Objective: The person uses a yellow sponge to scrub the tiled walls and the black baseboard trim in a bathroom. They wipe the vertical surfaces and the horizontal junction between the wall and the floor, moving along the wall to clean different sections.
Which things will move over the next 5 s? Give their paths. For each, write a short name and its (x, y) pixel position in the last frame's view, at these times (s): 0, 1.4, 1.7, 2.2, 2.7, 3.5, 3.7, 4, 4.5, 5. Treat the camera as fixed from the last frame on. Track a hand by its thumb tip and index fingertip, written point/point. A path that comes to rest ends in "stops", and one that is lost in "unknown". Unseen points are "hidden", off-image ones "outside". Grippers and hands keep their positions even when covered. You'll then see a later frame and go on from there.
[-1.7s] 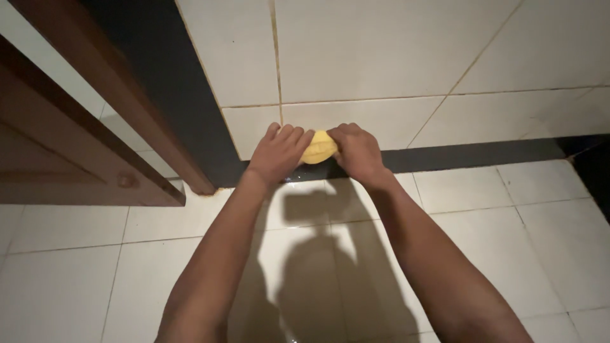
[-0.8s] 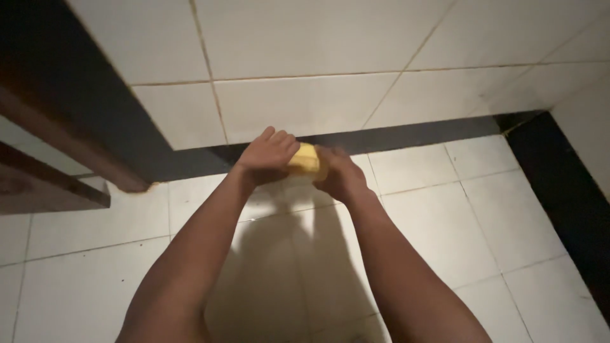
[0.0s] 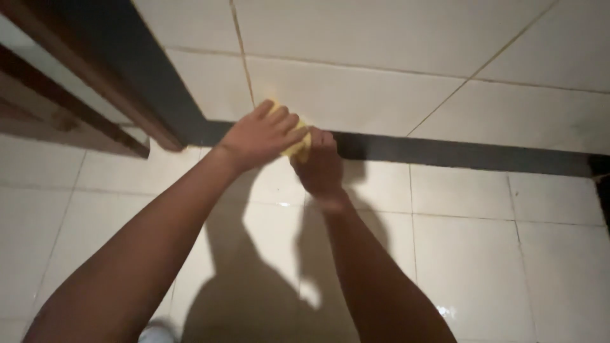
yellow sponge: (294, 135) outside (198, 37) (254, 50) outside (313, 79) (295, 124) (324, 62) (230, 38) (171, 28)
left hand: (282, 141)/(304, 126) (189, 4)/outside (177, 49)/(196, 24) (235, 67)/(258, 44) (263, 25)/outside (295, 95)/(325, 76) (293, 145)/(307, 125) (300, 77)/(335, 50) (220, 61)/(236, 31) (160, 54)/(156, 11)
right hand: (296, 152)/(308, 131) (330, 159)/(346, 131) (327, 154)/(344, 128) (314, 141)/(321, 121) (338, 158)/(349, 156) (329, 161)/(339, 152) (338, 166)/(348, 154) (344, 168)/(354, 156) (326, 149)/(336, 143) (234, 22)/(234, 16)

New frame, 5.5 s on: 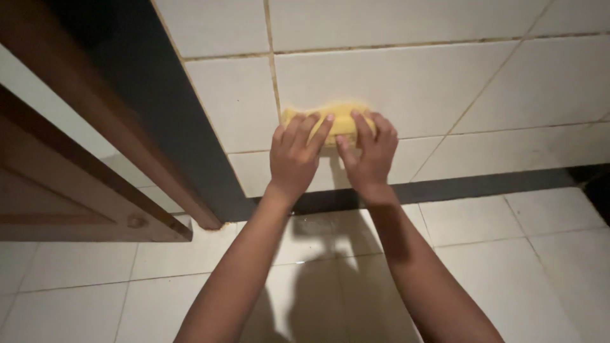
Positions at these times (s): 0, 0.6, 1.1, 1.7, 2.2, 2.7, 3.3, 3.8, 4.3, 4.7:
yellow sponge: (332, 124) (356, 90) (372, 96) (381, 85) (378, 163) (385, 152) (376, 175) (362, 131) outside outside
left hand: (314, 139)/(328, 115) (340, 108)/(360, 73) (350, 125)/(356, 87) (361, 115)/(367, 80) (359, 175)/(367, 155) (365, 164)/(377, 149) (358, 187)/(369, 176) (338, 148)/(349, 130) (253, 4)/outside outside
right hand: (339, 140)/(356, 115) (363, 118)/(386, 79) (394, 118)/(398, 83) (402, 111)/(407, 77) (392, 176)/(394, 157) (397, 165)/(397, 147) (392, 183)/(393, 170) (379, 149)/(386, 126) outside outside

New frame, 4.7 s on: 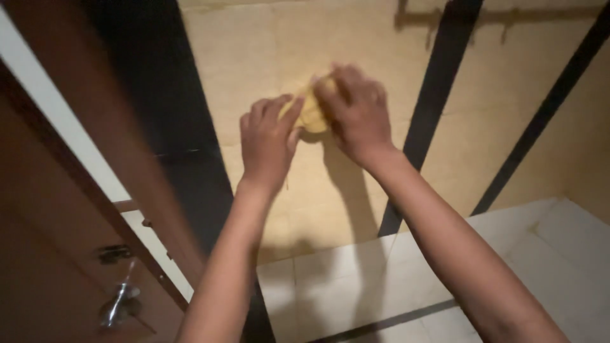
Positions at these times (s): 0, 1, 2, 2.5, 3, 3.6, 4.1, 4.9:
yellow sponge: (315, 108) (340, 35) (338, 93) (339, 132) (345, 113) (339, 122) (370, 76) (367, 105)
left hand: (298, 133)/(301, 97) (277, 148)/(279, 122) (271, 155)/(278, 128) (271, 153)/(277, 127) (271, 157)/(278, 132) (271, 157)/(275, 133) (299, 134)/(305, 107) (346, 126)/(349, 97)
right hand: (330, 122)/(318, 81) (335, 76)/(345, 29) (343, 114)/(342, 81) (343, 148)/(331, 123) (335, 132)/(341, 95) (334, 141)/(323, 122) (353, 105)/(353, 68) (384, 123)/(380, 96)

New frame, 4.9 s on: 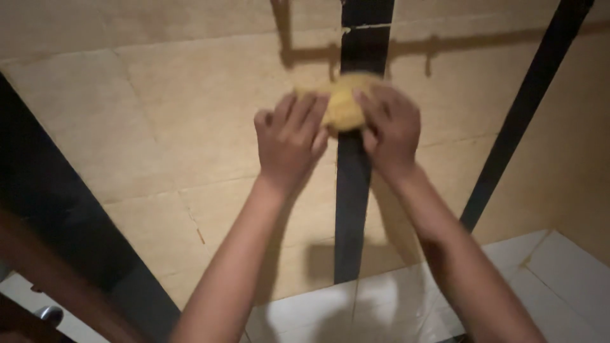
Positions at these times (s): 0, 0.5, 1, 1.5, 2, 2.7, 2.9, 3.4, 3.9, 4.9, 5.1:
yellow sponge: (344, 103) (344, 46) (340, 144) (333, 133) (338, 206) (326, 213) (323, 218) (305, 175) (347, 141) (354, 149) (337, 196)
left hand: (323, 127)/(323, 95) (320, 75)/(318, 35) (315, 159)/(322, 143) (312, 151)/(314, 129) (316, 212)/(325, 202) (307, 230)/(310, 211) (305, 236)/(307, 215) (286, 196)/(283, 173) (328, 172)/(328, 141) (334, 173)/(337, 149) (318, 212)/(323, 192)
right hand: (366, 121)/(358, 92) (373, 64)/(356, 37) (360, 162)/(351, 142) (354, 145)/(337, 131) (359, 212)/(348, 200) (348, 227)/(333, 208) (345, 223)/(327, 208) (328, 188)/(307, 169) (375, 156)/(355, 134) (379, 166)/(361, 139) (360, 203)/(345, 185)

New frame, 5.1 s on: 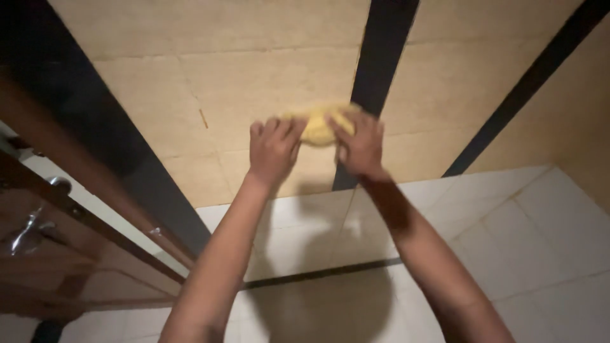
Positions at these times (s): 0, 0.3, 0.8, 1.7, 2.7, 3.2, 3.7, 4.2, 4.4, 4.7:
yellow sponge: (319, 125) (323, 62) (304, 147) (275, 156) (334, 174) (364, 73) (338, 147) (316, 136) (306, 102) (294, 95)
left hand: (298, 139)/(303, 119) (301, 83)/(303, 51) (283, 160)/(289, 145) (260, 172)/(258, 154) (311, 185)/(316, 175) (338, 93)/(347, 64) (319, 158)/(327, 147) (299, 150)/(303, 135) (286, 122)/(290, 97) (274, 117)/(275, 86)
right hand: (343, 134)/(328, 113) (354, 79)/(336, 49) (327, 151)/(312, 139) (296, 163)/(281, 155) (346, 178)/(338, 169) (392, 95)/(377, 55) (358, 155)/(345, 144) (339, 144)/(318, 129) (337, 114)/(317, 93) (322, 109)/(298, 87)

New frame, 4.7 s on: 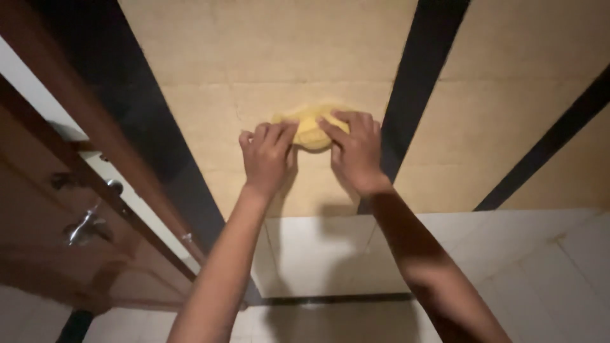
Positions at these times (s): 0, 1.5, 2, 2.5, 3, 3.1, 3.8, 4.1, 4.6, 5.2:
yellow sponge: (313, 128) (279, 138) (327, 135) (356, 168) (377, 169) (375, 180) (370, 179) (365, 177) (364, 194) (394, 91)
left hand: (295, 145)/(297, 119) (265, 152)/(261, 138) (315, 151)/(313, 133) (342, 188)/(342, 173) (364, 186)/(363, 167) (360, 193)/(361, 175) (354, 190)/(356, 174) (349, 185)/(353, 170) (347, 203)/(352, 186) (360, 113)/(375, 84)
right hand: (337, 141)/(317, 121) (310, 153)/(287, 130) (352, 142)/(332, 130) (372, 175)/(360, 164) (392, 173)/(383, 162) (385, 184)/(381, 175) (385, 190)/(375, 175) (382, 186)/(373, 175) (380, 204)/(373, 188) (423, 110)/(408, 85)

